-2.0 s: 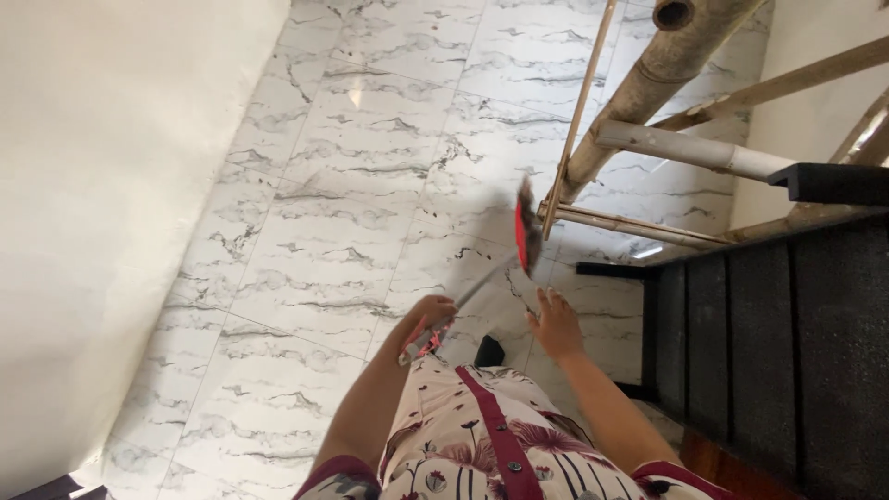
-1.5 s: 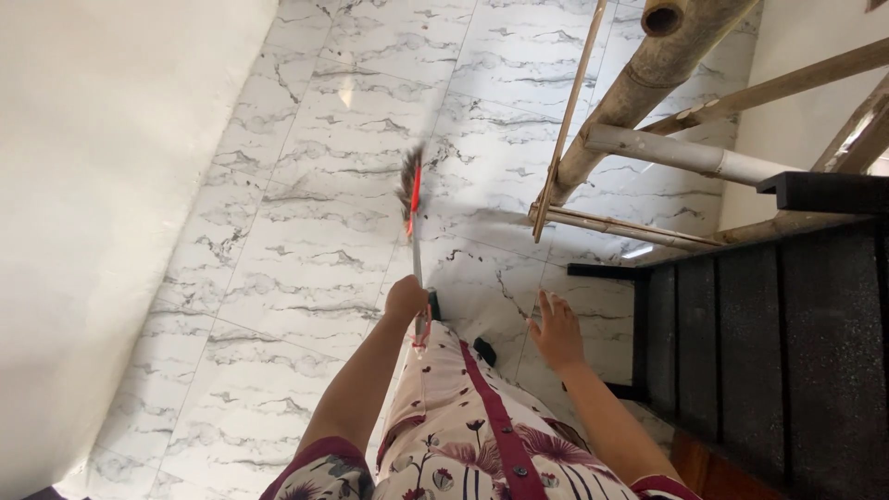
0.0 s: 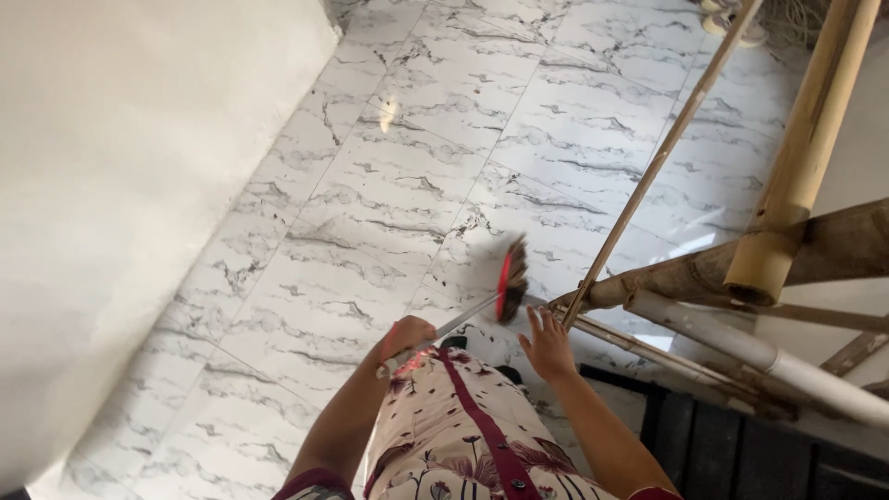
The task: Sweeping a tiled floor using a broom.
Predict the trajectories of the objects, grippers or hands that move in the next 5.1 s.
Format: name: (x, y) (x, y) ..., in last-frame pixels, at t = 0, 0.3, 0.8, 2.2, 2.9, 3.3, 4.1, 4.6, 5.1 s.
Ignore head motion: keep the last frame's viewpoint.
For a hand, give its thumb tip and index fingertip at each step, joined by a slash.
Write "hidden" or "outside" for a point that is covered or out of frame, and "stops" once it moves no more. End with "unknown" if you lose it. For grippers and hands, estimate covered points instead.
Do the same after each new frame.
red-headed broom with gray handle: (475, 310) (430, 300) (354, 296) (341, 440) (305, 391) (250, 480) (179, 330) (132, 360) (121, 305)
left hand: (436, 339)/(439, 334) (426, 341)/(422, 345) (408, 367)/(396, 358) (361, 481)/(338, 470) outside outside (151, 440)/(97, 433) (60, 436)/(20, 410) (48, 414)/(18, 381)
right hand: (518, 332)/(531, 302) (539, 343)/(547, 309) (437, 444)/(411, 386) (404, 451)/(409, 450) (337, 433)/(341, 445) (305, 469)/(314, 476) (228, 343)/(236, 339) (179, 356)/(186, 363) (147, 353)/(152, 358)

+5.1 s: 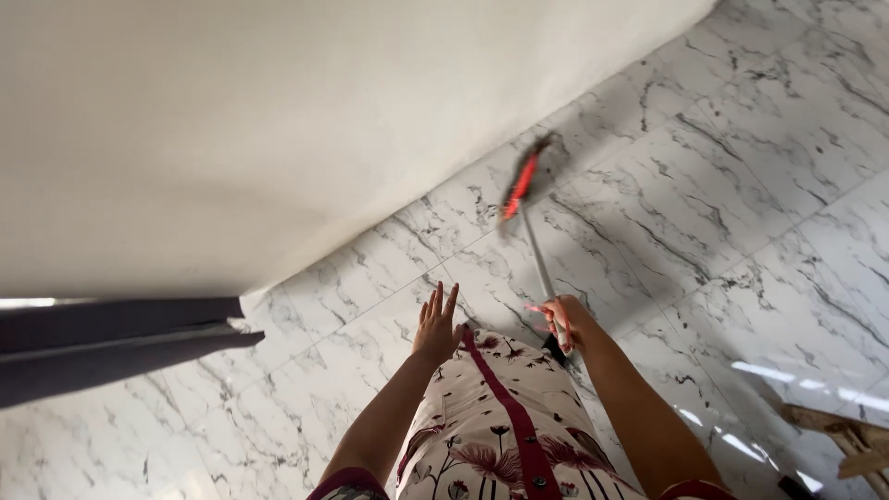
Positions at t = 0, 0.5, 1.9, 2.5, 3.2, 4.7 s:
red-headed broom with gray handle: (533, 246) (643, 280) (582, 238) (593, 143) (595, 138) (701, 52)
left hand: (460, 325)/(456, 282) (538, 306)/(540, 260) (552, 270)/(544, 225) (463, 197)/(466, 152) (509, 148)/(517, 107) (641, 15)/outside
right hand: (541, 307)/(546, 315) (652, 329)/(658, 339) (629, 293)/(631, 291) (566, 196)/(570, 201) (606, 172)/(599, 177) (700, 90)/(700, 98)

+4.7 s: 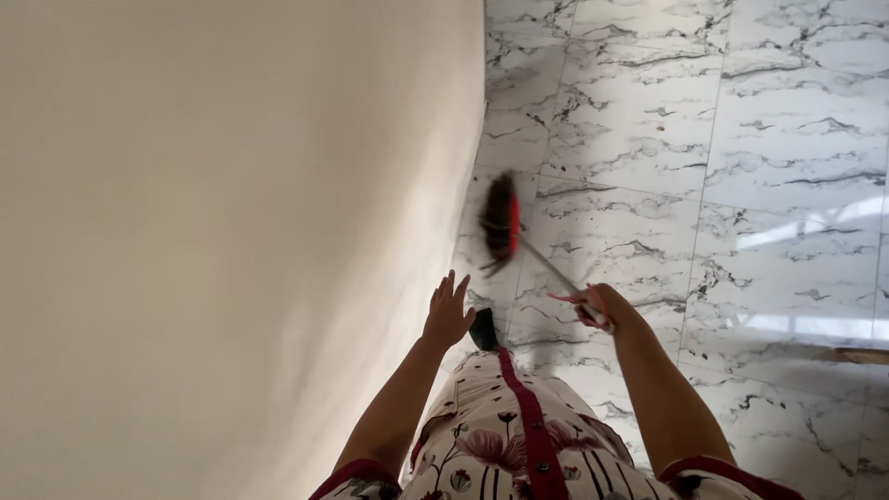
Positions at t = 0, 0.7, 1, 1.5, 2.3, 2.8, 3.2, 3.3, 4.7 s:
red-headed broom with gray handle: (539, 258) (532, 202) (598, 211) (538, 216) (546, 138) (623, 87) (567, 56) (557, 58) (512, 10)
left hand: (472, 309)/(467, 273) (496, 255)/(496, 228) (512, 260)/(512, 238) (520, 240)/(520, 218) (540, 163)/(541, 137) (542, 122)/(541, 94) (536, 98)/(526, 69) (537, 91)/(525, 62) (495, 30)/(473, 19)
right hand: (568, 294)/(576, 304) (555, 235)/(556, 244) (585, 249)/(587, 254) (557, 244)/(557, 248) (561, 179)/(563, 187) (631, 133)/(632, 140) (593, 102)/(598, 111) (589, 95)/(594, 105) outside

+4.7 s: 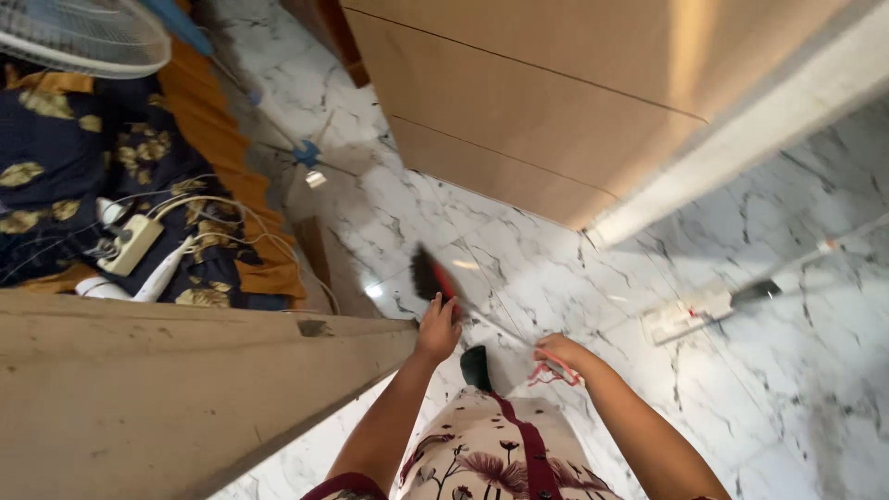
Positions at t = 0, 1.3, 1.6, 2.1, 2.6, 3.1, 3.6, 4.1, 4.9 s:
red-headed broom with gray handle: (486, 319) (438, 246) (447, 241) (424, 189) (414, 150) (356, 104) (330, 95) (317, 28) (285, 31)
left hand: (459, 323)/(453, 293) (472, 290)/(443, 279) (478, 278)/(450, 268) (445, 224)/(419, 213) (379, 180)/(359, 170) (348, 167)/(332, 156) (297, 103)/(281, 89) (283, 69)/(275, 53) (267, 106)/(260, 88)
right hand: (529, 357)/(535, 359) (487, 259)/(494, 260) (498, 241)/(506, 241) (467, 198)/(478, 198) (456, 153)/(461, 157) (391, 108)/(396, 112) (365, 107)/(371, 113) (346, 53)/(361, 55) (304, 55)/(307, 63)

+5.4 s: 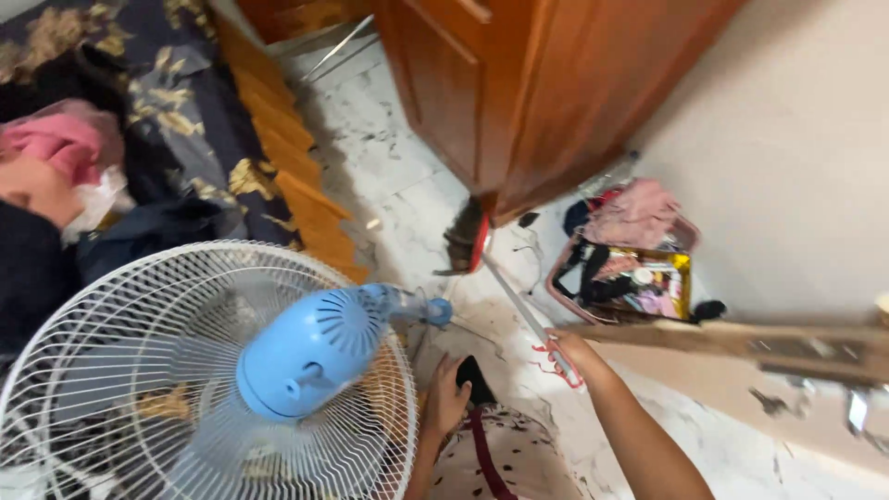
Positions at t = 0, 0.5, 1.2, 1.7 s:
red-headed broom with gray handle: (508, 289) (585, 391) outside outside
left hand: (469, 379)/(462, 352) (569, 433)/(569, 396) (630, 422)/(644, 383) (673, 348)/(684, 316)
right hand: (544, 342)/(541, 326) (619, 470)/(613, 451) outside outside

